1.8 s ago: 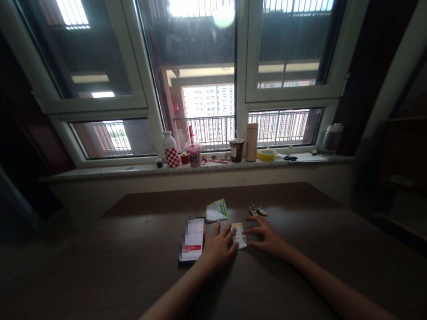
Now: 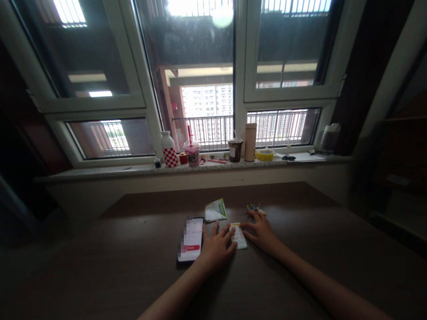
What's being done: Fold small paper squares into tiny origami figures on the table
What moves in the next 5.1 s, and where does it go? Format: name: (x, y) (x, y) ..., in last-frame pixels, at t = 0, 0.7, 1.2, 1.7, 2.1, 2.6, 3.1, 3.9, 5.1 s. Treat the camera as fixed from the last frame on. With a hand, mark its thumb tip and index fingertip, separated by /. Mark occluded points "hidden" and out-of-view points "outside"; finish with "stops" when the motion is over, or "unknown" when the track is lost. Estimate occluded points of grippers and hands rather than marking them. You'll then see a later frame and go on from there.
right hand: (243, 231)/(240, 227) (247, 248)/(241, 230) (246, 239)/(244, 237) (246, 232)/(243, 232) (245, 231)/(240, 224) (244, 232)/(240, 225) (243, 234)/(241, 225) (247, 248)/(242, 230) (244, 231)/(240, 226)

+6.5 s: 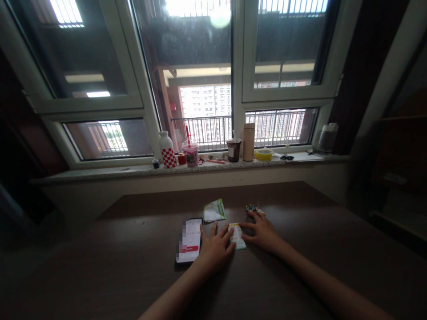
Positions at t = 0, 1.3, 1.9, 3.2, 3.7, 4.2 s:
left hand: (236, 243)/(235, 228) (236, 243)/(235, 228) (236, 243)/(235, 228) (235, 241)/(231, 225) (236, 242)/(235, 236) (232, 239)/(236, 241)
right hand: (242, 236)/(240, 225) (244, 234)/(242, 234) (242, 232)/(239, 223) (241, 242)/(240, 242) stops

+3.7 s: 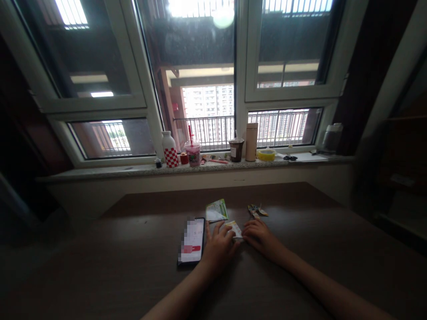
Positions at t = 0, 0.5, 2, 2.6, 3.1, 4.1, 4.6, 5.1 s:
right hand: (245, 238)/(243, 239) (244, 244)/(241, 241) (247, 245)/(241, 237) (246, 247)/(241, 238) (247, 236)/(246, 239) (246, 235)/(242, 233) (246, 237)/(239, 232) (250, 233)/(243, 234)

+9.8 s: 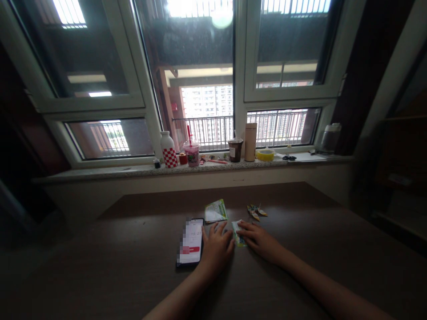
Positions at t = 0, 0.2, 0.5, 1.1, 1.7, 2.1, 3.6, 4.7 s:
right hand: (245, 239)/(235, 233) (244, 239)/(235, 234) (244, 239)/(235, 233) (243, 238)/(239, 233) (243, 227)/(243, 228) (245, 228)/(243, 228) (248, 234)/(247, 234) (247, 227)/(241, 220)

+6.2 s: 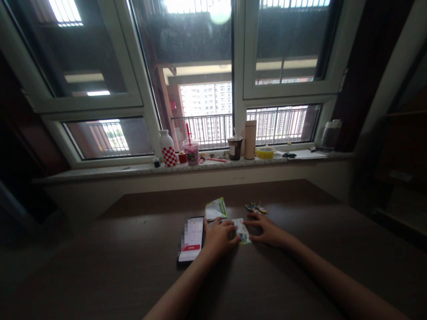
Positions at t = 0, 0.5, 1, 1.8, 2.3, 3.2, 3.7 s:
right hand: (249, 239)/(243, 223) (251, 243)/(244, 226) (248, 230)/(246, 230) (247, 225)/(241, 219) (246, 226)/(243, 223) (248, 235)/(243, 224) (251, 244)/(244, 227)

